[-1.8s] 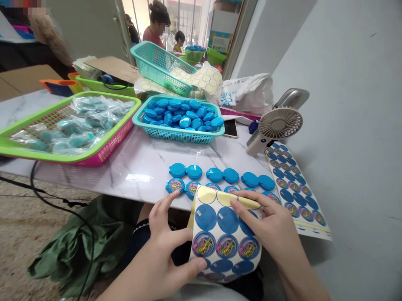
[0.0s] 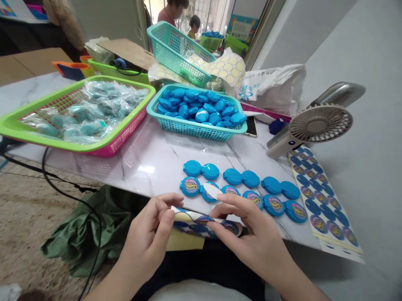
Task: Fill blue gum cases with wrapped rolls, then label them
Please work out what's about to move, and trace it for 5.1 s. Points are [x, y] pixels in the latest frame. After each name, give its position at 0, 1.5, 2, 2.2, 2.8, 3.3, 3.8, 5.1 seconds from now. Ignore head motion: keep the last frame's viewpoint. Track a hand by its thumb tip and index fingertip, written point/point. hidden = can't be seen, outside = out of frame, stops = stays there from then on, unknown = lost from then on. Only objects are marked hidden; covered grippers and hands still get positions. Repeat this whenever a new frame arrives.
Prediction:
sheet of round stickers: [198, 223] [170, 222] [170, 223] [180, 218] [193, 222] [195, 221] [196, 222] [224, 223]
round colorful gum label: [212, 191] [192, 167] stops
round colorful gum label: hidden [178, 195] [177, 197] [181, 199] [215, 164] [212, 169] stops
round colorful gum label: hidden [191, 209] [191, 210] [198, 210] [216, 202] [216, 205] [216, 206] [242, 219]
left hand: [171, 208]/[172, 221] [181, 170]/[184, 165] [177, 167]/[181, 157] [172, 165]/[177, 152] [198, 166]/[201, 163] [200, 170]/[201, 168] [200, 170]/[200, 168] [223, 183]/[218, 183]
right hand: [214, 220]/[216, 196] [190, 163]/[196, 164] [191, 173]/[193, 173] [188, 194]/[186, 198] [217, 168]/[218, 168] [212, 165]/[216, 168] [210, 167]/[216, 168] [253, 210]/[253, 221]

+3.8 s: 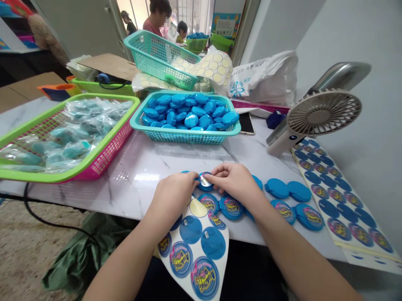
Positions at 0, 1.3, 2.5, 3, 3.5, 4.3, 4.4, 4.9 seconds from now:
sheet of round stickers: [195, 244] [225, 246] [212, 230] [217, 236] outside [291, 268] [288, 263] [272, 251]
round colorful gum label: [217, 221] [243, 244] [232, 181] stops
round colorful gum label: hidden hidden [231, 250] [242, 259] outside [297, 265] [297, 263] [287, 250]
round colorful gum label: hidden hidden [211, 244] [217, 262] outside [258, 269] [257, 263] [253, 241]
round colorful gum label: hidden hidden [191, 239] [195, 263] hidden hidden hidden hidden
left hand: [194, 181]/[195, 178] [219, 196]/[215, 195] [220, 182]/[217, 179] [211, 178]/[208, 174] outside/[288, 296] [294, 228]/[276, 215] [282, 216]/[268, 211] [258, 203]/[249, 203]
right hand: [205, 177]/[211, 178] [255, 231]/[256, 247] [229, 179]/[239, 176] [264, 258]/[274, 250] outside [321, 269]/[319, 276] [317, 264]/[314, 268] [310, 251]/[297, 249]

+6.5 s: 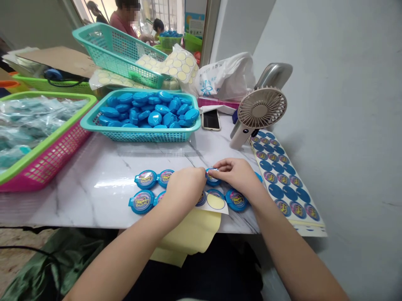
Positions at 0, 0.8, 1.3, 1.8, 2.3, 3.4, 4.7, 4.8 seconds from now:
sheet of round stickers: [196, 224] [199, 235] [219, 236] [230, 237] [226, 236] [224, 237] [213, 232] [212, 231]
round colorful gum label: [201, 198] [215, 209] [232, 221] [246, 223] [244, 220] [244, 231] [235, 176] [235, 176]
left hand: [201, 178]/[200, 175] [206, 175]/[211, 165] [223, 179]/[231, 172] [232, 181]/[239, 175] [233, 180]/[238, 174] [233, 182]/[236, 177] [227, 180]/[221, 177] [227, 179]/[222, 175]
right hand: [209, 172]/[213, 170] [210, 206]/[204, 202] [244, 218]/[230, 211] [256, 219]/[242, 216] [255, 220]/[242, 210] [267, 223]/[257, 236] [232, 173]/[241, 166] [235, 172]/[245, 162]

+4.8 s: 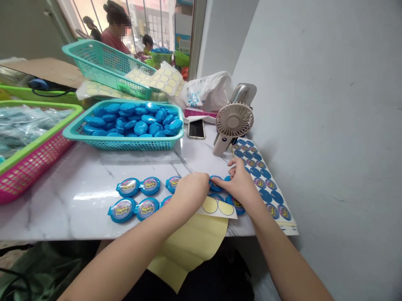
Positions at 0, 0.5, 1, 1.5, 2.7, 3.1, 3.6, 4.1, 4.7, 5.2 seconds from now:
sheet of round stickers: [193, 237] [178, 242] [176, 255] [157, 229] [123, 124] stops
round colorful gum label: hidden [185, 220] [174, 243] [207, 233] [238, 178] [236, 181] [235, 181] stops
left hand: [208, 185]/[205, 181] [194, 169]/[197, 164] [177, 219]/[182, 185] [129, 237]/[143, 224] [228, 186]/[233, 173] [224, 182]/[228, 162] [224, 181]/[228, 162] [228, 186]/[223, 169] [229, 193]/[228, 175] [181, 196]/[187, 178]
right hand: [215, 178]/[224, 168] [195, 210]/[186, 217] [184, 224]/[176, 225] [207, 199]/[206, 210] [236, 172]/[237, 175] [234, 175]/[237, 178] [231, 177]/[237, 178] [234, 187]/[234, 173] [217, 183]/[222, 167] [178, 194]/[188, 176]

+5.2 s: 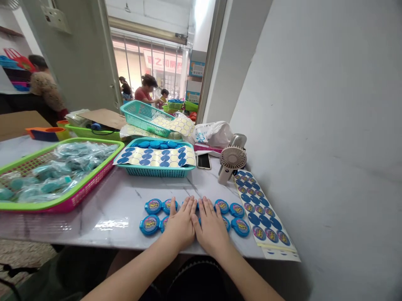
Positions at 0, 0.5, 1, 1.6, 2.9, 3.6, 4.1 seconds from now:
left hand: [195, 216]/[199, 201] [172, 207]/[175, 190] [156, 220]/[164, 203] [143, 244]/[153, 226] [148, 210]/[153, 202] [153, 202]/[153, 198] unknown
right hand: [193, 215]/[199, 200] [178, 205]/[189, 190] [148, 222]/[162, 201] [157, 243]/[155, 227] [165, 210]/[165, 205] [164, 199]/[167, 193] [203, 207]/[203, 203]

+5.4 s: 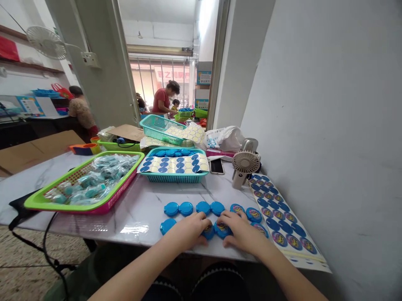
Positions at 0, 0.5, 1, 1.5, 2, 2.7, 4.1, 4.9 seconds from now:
sheet of round stickers: [173, 165] [173, 165] [173, 165] [173, 165] [173, 165] [173, 165] [201, 233] [195, 279]
blue hinged gum case: [254, 231] [254, 231] [246, 230] [252, 235] [255, 236] stops
left hand: [207, 243]/[210, 228] [207, 223]/[205, 222] [248, 241]/[249, 232] [246, 224]/[243, 229] [246, 209]/[242, 205] [235, 181]/[232, 178] outside/[174, 289] [183, 282]/[192, 273]
right hand: [223, 238]/[217, 228] [218, 222]/[218, 219] [266, 240]/[255, 230] [259, 224]/[258, 221] [254, 211]/[252, 205] [260, 209]/[259, 202] [208, 227]/[202, 206] [182, 275]/[177, 269]

